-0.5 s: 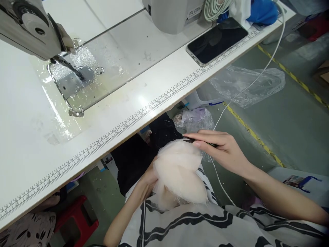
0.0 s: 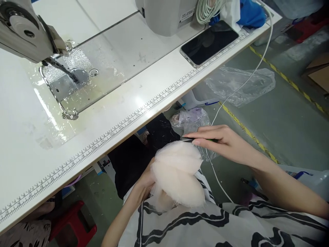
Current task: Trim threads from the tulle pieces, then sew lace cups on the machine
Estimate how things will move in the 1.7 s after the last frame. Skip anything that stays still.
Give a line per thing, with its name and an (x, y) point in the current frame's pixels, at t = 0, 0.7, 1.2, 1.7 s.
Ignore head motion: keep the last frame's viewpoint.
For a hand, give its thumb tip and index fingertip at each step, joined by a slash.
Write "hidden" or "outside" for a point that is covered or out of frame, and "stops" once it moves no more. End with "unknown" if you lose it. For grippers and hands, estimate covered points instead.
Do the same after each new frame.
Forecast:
green and black thread snips: (199, 140) (202, 144) (200, 162) (208, 142)
right hand: (197, 141)/(184, 137) (189, 152)/(189, 148) (196, 147)/(188, 150) (200, 149)/(195, 140)

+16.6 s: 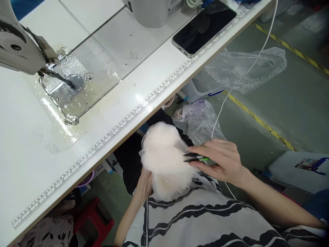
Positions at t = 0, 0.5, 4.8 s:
pale pink tulle bundle: (168, 161) (167, 161) (174, 165)
green and black thread snips: (199, 158) (195, 159) (188, 140)
right hand: (191, 160)/(188, 152) (188, 160)/(185, 152) (178, 144)/(178, 147)

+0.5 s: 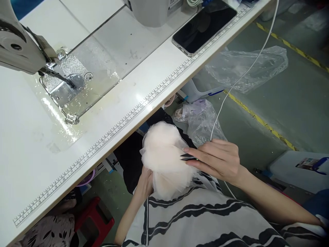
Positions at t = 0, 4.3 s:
pale pink tulle bundle: (167, 160) (174, 164)
green and black thread snips: (195, 158) (188, 140)
left hand: (161, 167)/(164, 165) (168, 159)/(163, 148)
right hand: (188, 160)/(185, 151) (178, 143)/(178, 146)

